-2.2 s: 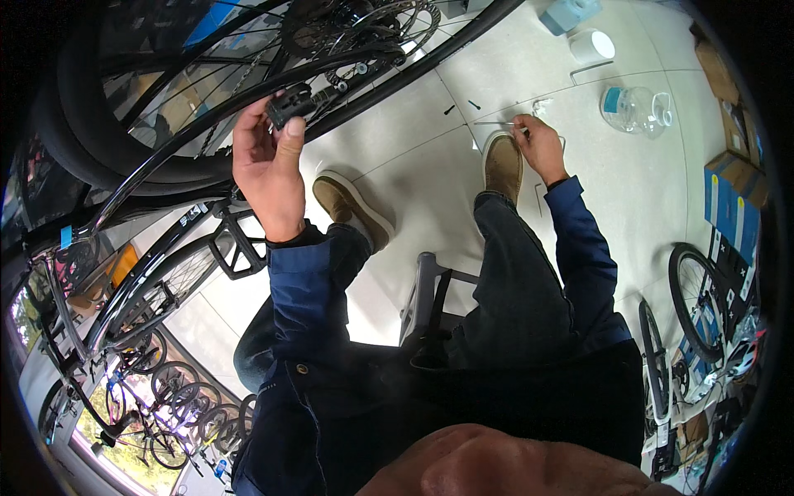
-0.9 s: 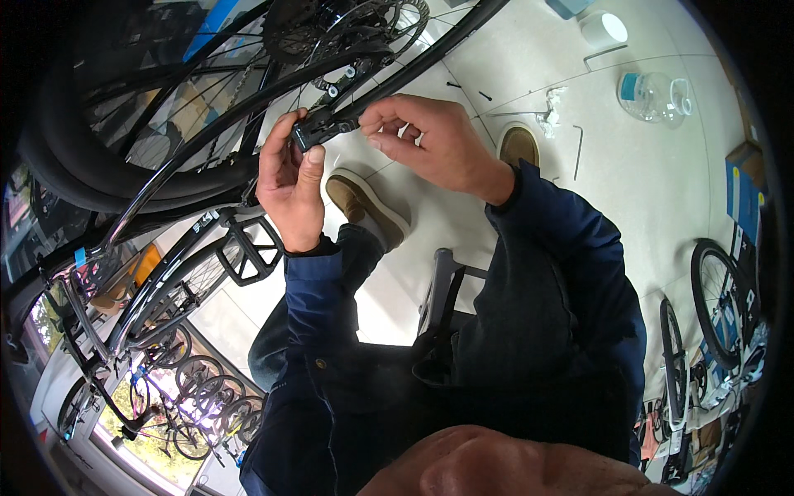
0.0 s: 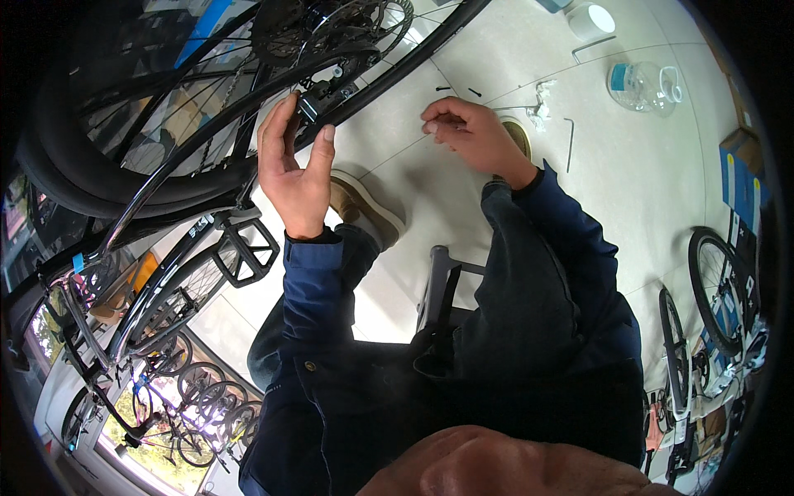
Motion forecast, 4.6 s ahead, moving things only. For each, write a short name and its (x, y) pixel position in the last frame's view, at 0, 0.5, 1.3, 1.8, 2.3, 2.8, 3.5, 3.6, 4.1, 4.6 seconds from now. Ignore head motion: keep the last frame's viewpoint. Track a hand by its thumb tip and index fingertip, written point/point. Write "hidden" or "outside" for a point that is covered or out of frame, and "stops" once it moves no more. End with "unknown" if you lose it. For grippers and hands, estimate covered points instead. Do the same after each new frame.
small silver hex key: (550, 184) (550, 184) (550, 184) (545, 171) (498, 143) (375, 92) (400, 83) (406, 81) (404, 75) (393, 70)
left hand: (330, 128)/(291, 98) (319, 189)/(306, 172) (351, 233)/(345, 215) (345, 231)/(342, 214) (350, 206)/(349, 191) (349, 117)/(364, 103) (357, 103)/(368, 95) (356, 103)/(369, 97) (356, 98)/(367, 95) (352, 98)/(365, 93)
right hand: (432, 126)/(425, 119) (548, 124)/(524, 128) (545, 224)/(544, 214) (546, 182)/(552, 179) (534, 156)/(539, 153) (384, 103)/(367, 95) (405, 92)/(401, 76) (413, 89)/(418, 76) (416, 68)/(415, 68) (381, 75)/(381, 68)

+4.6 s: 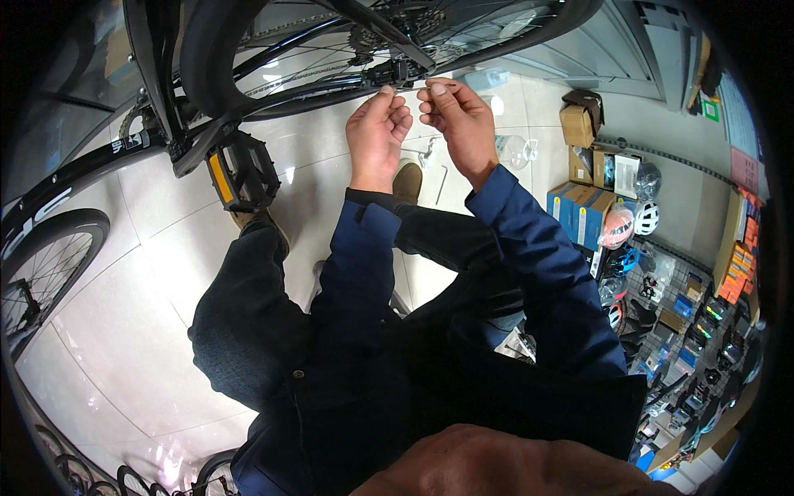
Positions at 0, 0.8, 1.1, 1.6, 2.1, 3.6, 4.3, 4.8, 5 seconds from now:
small silver hex key: (413, 88) (409, 89) (396, 102) (398, 99) (382, 102) (389, 122) stops
left hand: (385, 90)/(391, 92) (375, 88)/(391, 96) (371, 78)/(378, 84) (384, 75)/(365, 90) (366, 80)/(369, 84) (387, 95)/(389, 95) stops
right hand: (438, 88)/(427, 84) (422, 86)/(409, 87) (425, 88)/(408, 90) (417, 90)/(402, 94) (392, 104)/(393, 92) (398, 133)/(377, 136) (384, 137)/(391, 133) (386, 136)/(388, 126) (390, 139)/(376, 138)

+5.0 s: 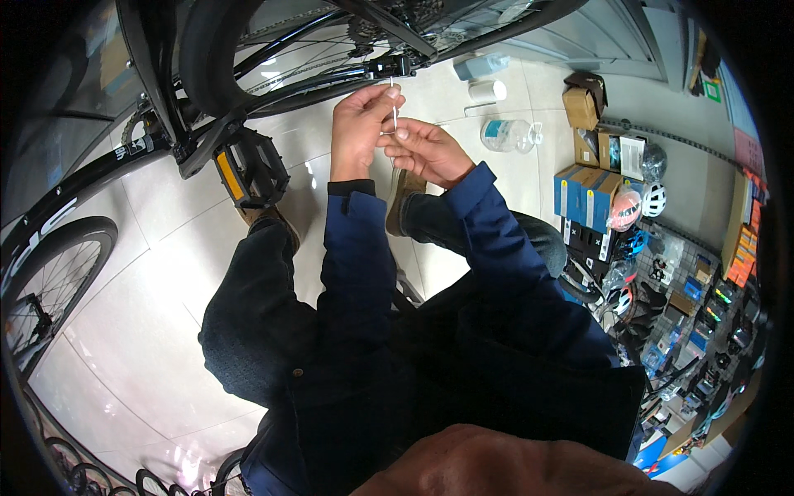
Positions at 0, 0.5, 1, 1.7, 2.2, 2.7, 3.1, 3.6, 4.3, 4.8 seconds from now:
right hand: (396, 128)/(382, 128) (391, 124)/(395, 111) (401, 125)/(382, 124) (396, 128)/(393, 124) (386, 134)/(387, 126) (389, 135)/(383, 123) (393, 121)/(382, 116) (405, 118)/(386, 119) (384, 124)/(390, 123) (397, 116)/(387, 113)

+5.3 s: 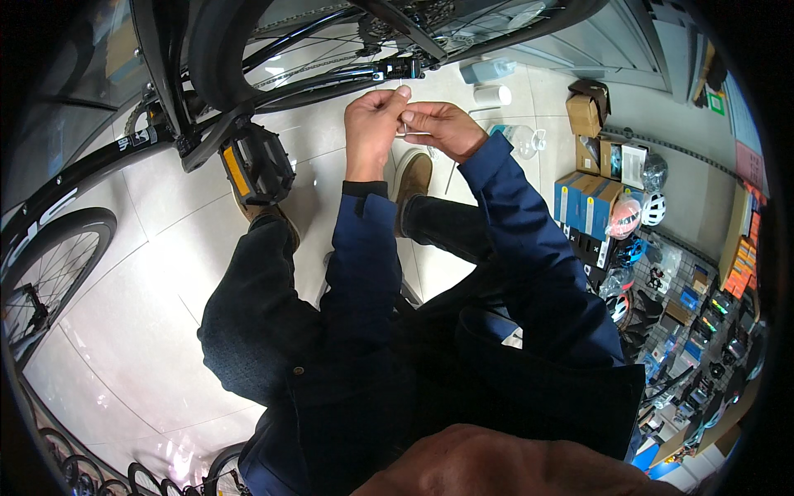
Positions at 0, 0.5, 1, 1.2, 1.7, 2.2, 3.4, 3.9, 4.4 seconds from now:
small silver hex key: (404, 114) (405, 112) (399, 113) (401, 108) (403, 110) (413, 132) (391, 178) (405, 144) (474, 79)
brake pad retaining pin: hidden hidden hidden hidden hidden (399, 82) (328, 155) (336, 123) (336, 123)
left hand: (408, 91)/(405, 100) (405, 92)/(404, 97) (403, 93)/(405, 97) (395, 92)/(399, 93) (392, 90)/(391, 86) (402, 84)/(398, 86) (328, 161)/(328, 169) (331, 130)/(324, 126) (375, 73)/(377, 44)
right hand: (406, 115)/(394, 114) (403, 114)/(394, 117) (400, 115)/(393, 115) (395, 114)/(392, 115) (395, 125)/(399, 129) (408, 132)/(410, 137) (389, 190)/(395, 191) (408, 139)/(402, 143) (477, 99)/(466, 90)

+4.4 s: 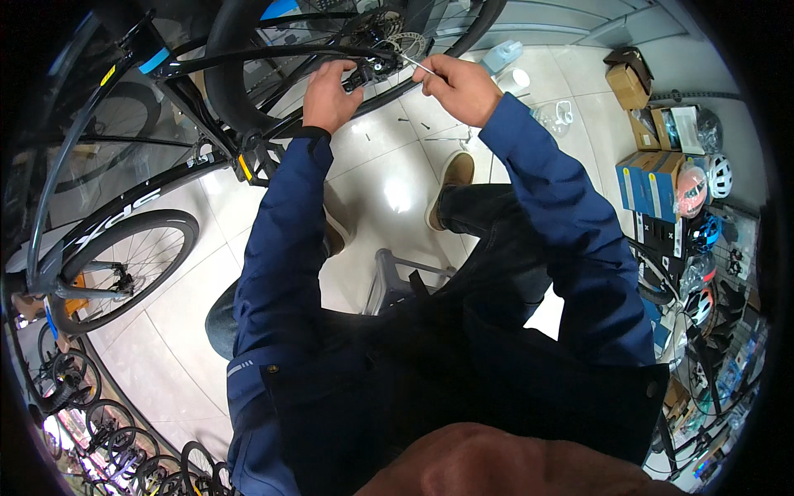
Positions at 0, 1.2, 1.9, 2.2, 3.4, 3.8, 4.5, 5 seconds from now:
small silver hex key: (418, 64) (426, 82) (465, 99) (473, 103) hidden hidden hidden hidden
dark brake pads with spring: hidden (316, 88) (339, 160) (340, 159) (344, 152) stops
left hand: (358, 87)/(350, 66) (328, 91)/(318, 84) (343, 164)/(335, 160) (344, 162)/(335, 156) (366, 172)/(351, 138) (374, 196)/(362, 175) (344, 123)/(304, 102) (273, 137)/(231, 110)
right hand: (426, 79)/(419, 75) (427, 90)/(425, 88) (480, 109)/(470, 109) (487, 112)/(480, 113) (620, 69)/(611, 57) unknown

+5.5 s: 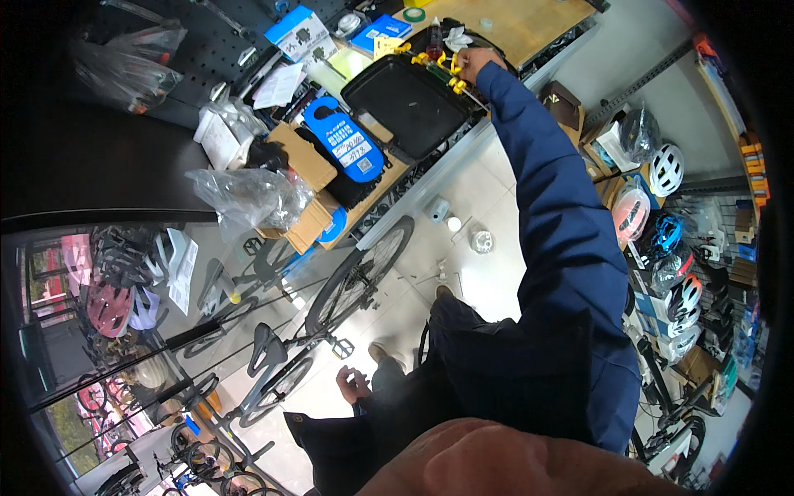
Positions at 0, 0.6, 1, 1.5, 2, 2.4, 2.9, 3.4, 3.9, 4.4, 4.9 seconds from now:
yellow plastic bleed block: (455, 68) (408, 309) (403, 319) (406, 311) (406, 311) (406, 311) (411, 311) (405, 316) (396, 354) (392, 362) (385, 356)
crumpled white tissue: (440, 266) (440, 266) (440, 266) (443, 259) (444, 268) (440, 290) (439, 294) (424, 298) (395, 351) (389, 358) (391, 356)
left hand: (356, 372)/(346, 369) (396, 333)/(397, 329) (404, 327)/(403, 325) (395, 316)/(395, 315) (408, 326)/(406, 325) (419, 341)/(413, 337) (424, 328)/(423, 323) (417, 315)/(414, 313) (397, 348)/(394, 345) (391, 358)/(386, 354) (385, 360)/(379, 357)
right hand: (461, 70)/(465, 62) (420, 315)/(422, 307) (411, 325)/(410, 320) (442, 263)/(446, 254) (443, 268)/(445, 266) (441, 289)/(440, 287) (440, 293)/(439, 290) (426, 300)/(424, 295) (401, 352)/(399, 345) (391, 359)/(389, 352) (393, 358)/(389, 353)

